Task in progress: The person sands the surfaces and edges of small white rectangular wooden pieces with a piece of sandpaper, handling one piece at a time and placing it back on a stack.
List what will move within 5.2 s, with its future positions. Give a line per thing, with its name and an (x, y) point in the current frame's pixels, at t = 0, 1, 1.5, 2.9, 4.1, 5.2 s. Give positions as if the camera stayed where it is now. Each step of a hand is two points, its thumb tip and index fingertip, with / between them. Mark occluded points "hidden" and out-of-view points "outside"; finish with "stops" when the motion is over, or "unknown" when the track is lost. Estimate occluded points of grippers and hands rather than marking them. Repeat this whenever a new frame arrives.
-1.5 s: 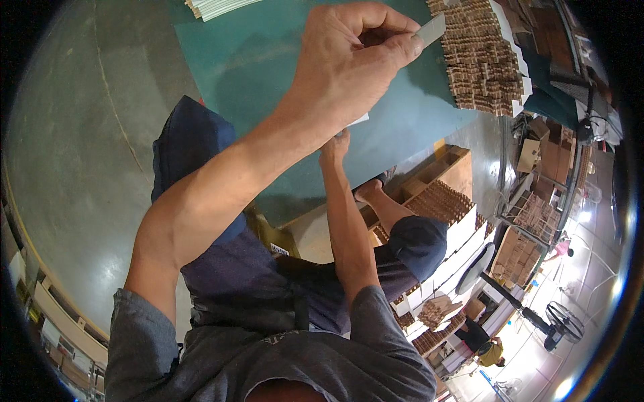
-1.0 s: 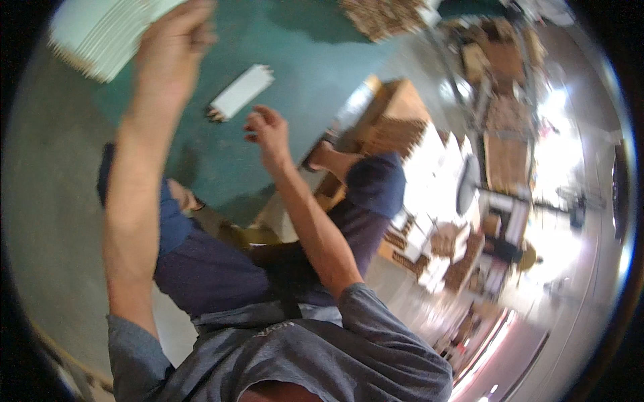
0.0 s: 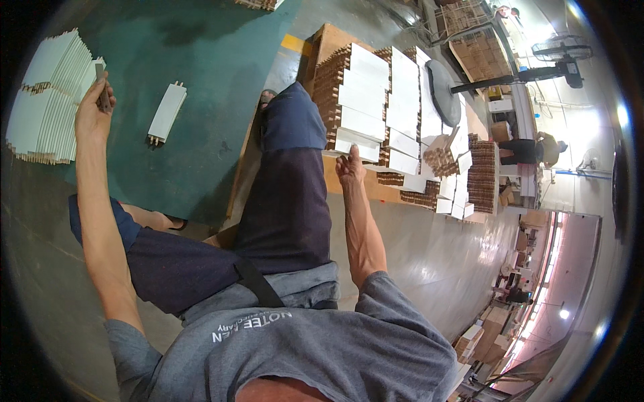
thin gray scraper blade: (102, 88) (138, 72) (160, 72) (159, 75) hidden hidden
white doweled wooden panels: (357, 145) (345, 74) (201, 108) (195, 116) (223, 86) (212, 108)
left hand: (101, 81)/(106, 75) (139, 71)/(140, 66) (155, 80)/(159, 73) (157, 80)/(157, 77) (230, 146)/(233, 137) (213, 131)/(224, 121)
right hand: (356, 145)/(348, 154) (378, 66)/(335, 47) (216, 86)/(188, 98) (210, 96)/(184, 107) (234, 65)/(206, 76) (225, 73)/(196, 78)

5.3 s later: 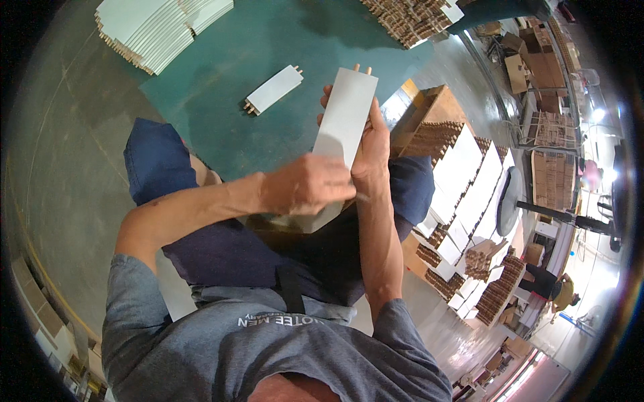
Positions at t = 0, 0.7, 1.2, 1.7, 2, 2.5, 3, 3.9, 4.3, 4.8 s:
thin gray scraper blade: hidden hidden outside outside (207, 6) (234, 28) (234, 27) (314, 67) (346, 130) hidden
white doweled wooden panels: (344, 123) (298, 123) (288, 91) (272, 89) stops
white doweled wooden panels: hidden hidden hidden hidden hidden (417, 212) (413, 234) (324, 126) (334, 118) (337, 114)
left hand: (333, 193)/(349, 195) outside outside (210, 12)/(217, 7) (214, 12)/(221, 8) (238, 27)/(241, 24) (239, 25)/(243, 20) (302, 71)/(308, 67) (335, 134)/(343, 130) (340, 174)/(351, 169)
right hand: (375, 96)/(346, 79) (320, 106)/(314, 107) (306, 83)/(305, 86) (329, 96)/(323, 91) (432, 197)/(427, 182) (419, 214)/(405, 214) (418, 237)/(415, 231) (351, 107)/(314, 97) (357, 105)/(331, 97) (358, 102)/(329, 92)

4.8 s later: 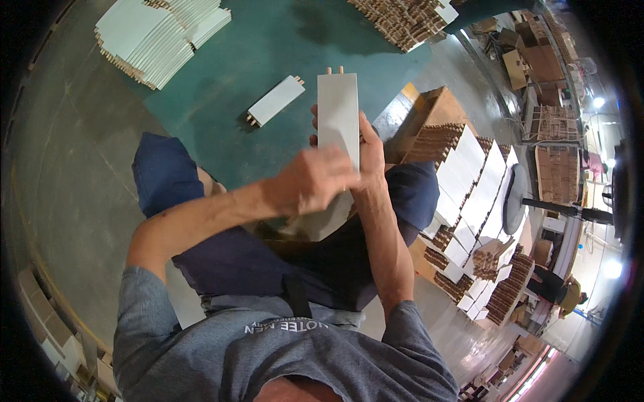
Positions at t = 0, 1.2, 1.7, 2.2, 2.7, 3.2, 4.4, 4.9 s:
thin gray scraper blade: hidden (328, 100) (335, 99) (340, 106) (341, 95) (355, 138) (347, 121) (330, 105)
white doweled wooden panels: (338, 124) (332, 153) (334, 157) (328, 159) (341, 147) (343, 148) (351, 142) (324, 159)
left hand: (343, 183)/(354, 177) (317, 108)/(321, 102) (324, 110)/(327, 104) (328, 117)/(335, 115) (329, 107)/(335, 100) (343, 139)/(345, 138) (333, 128)/(334, 126) (317, 109)/(323, 103)
right hand: (358, 111)/(329, 102) (364, 117)/(331, 110) (360, 120)/(332, 116) (359, 118)/(329, 113) (374, 113)/(344, 101) (373, 114)/(342, 104) (381, 107)/(362, 104) (359, 113)/(336, 114)

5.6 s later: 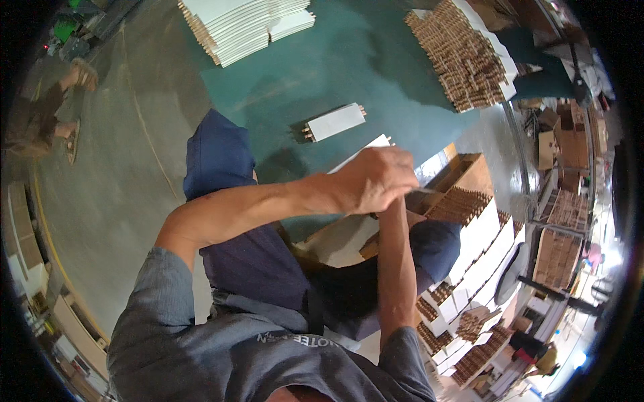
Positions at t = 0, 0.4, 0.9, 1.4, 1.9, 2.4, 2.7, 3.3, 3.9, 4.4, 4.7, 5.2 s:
thin gray scraper blade: (425, 190) (409, 164) (389, 134) (370, 109) (381, 120) (391, 131) (386, 121) (392, 111) (408, 169) hidden hidden hidden
white doweled wooden panels: (362, 153) (340, 123) (330, 121) stops
white doweled wooden panels: hidden hidden hidden hidden (428, 271) (424, 276) (436, 303) (404, 167) (393, 171) (409, 166) (397, 177) (386, 171)
left hand: (407, 190)/(411, 187) (398, 192)/(400, 181) (391, 167)/(392, 166) (369, 109)/(370, 105) (369, 141)/(374, 133) (387, 137)/(383, 132) (378, 128)/(377, 124) (383, 116)/(382, 111) (396, 170)/(402, 169) (396, 219)/(406, 219) (398, 157)/(402, 152) (386, 146)/(393, 143)
right hand: (371, 158)/(377, 154) (370, 122)/(363, 119) (367, 122)/(366, 125) (486, 259)/(484, 244) (433, 277)/(418, 272) (425, 280)/(421, 275) (437, 308)/(444, 287) (427, 160)/(403, 137) (418, 162)/(398, 155) (430, 161)/(407, 142) (420, 174)/(396, 162) (411, 162)/(387, 151)

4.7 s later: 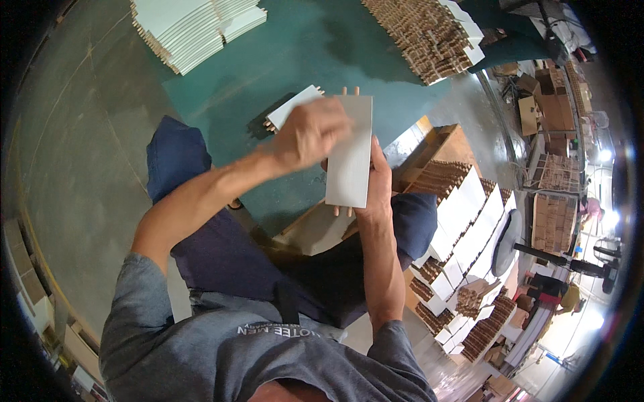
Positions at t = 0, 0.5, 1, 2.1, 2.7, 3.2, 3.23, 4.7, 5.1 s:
thin gray scraper blade: hidden hidden (353, 129) (357, 136) (344, 103) hidden hidden hidden (388, 200)
white doweled wooden panels: (349, 152) (340, 148) (346, 148) (344, 146) (340, 157) (365, 150) (364, 150) (350, 153) (334, 151)
left hand: (346, 131)/(350, 125) (332, 122)/(339, 117) (342, 128)/(344, 124) (342, 137)/(344, 134) (328, 105)/(333, 100) (361, 201)/(374, 190) (359, 198)/(372, 184) (357, 188)/(362, 175) (378, 200)/(386, 186)
right hand: (374, 145)/(345, 136) (366, 135)/(337, 128) (373, 135)/(347, 127) (378, 133)/(353, 120) (365, 135)/(332, 130) (392, 130)/(361, 118) (391, 130)/(359, 119) (373, 132)/(349, 117) (357, 136)/(339, 142)

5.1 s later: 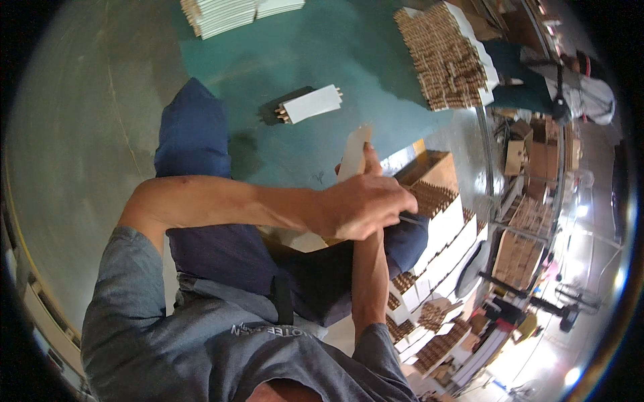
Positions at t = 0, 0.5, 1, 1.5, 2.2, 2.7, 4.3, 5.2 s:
thin gray scraper blade: (410, 219) (385, 157) (358, 103) (335, 64) (331, 93) (343, 98) (374, 110) (385, 186)
white doweled wooden panels: (353, 159) (319, 114) (317, 111) stops
white doweled wooden panels: hidden hidden hidden hidden (384, 254) (388, 256) (359, 163) (373, 160)
left hand: (399, 217)/(413, 207) (401, 168)/(408, 149) (373, 111)/(378, 100) (337, 61)/(339, 58) (336, 93)/(339, 88) (350, 97)/(355, 96) (363, 109)/(369, 106) (376, 183)/(384, 181)
right hand: (376, 150)/(355, 150) (328, 97)/(331, 108) (342, 121)/(336, 125) (417, 257)/(412, 242) (386, 252)/(380, 251) (389, 254)/(383, 253) (386, 156)/(356, 139) (399, 159)/(379, 142)

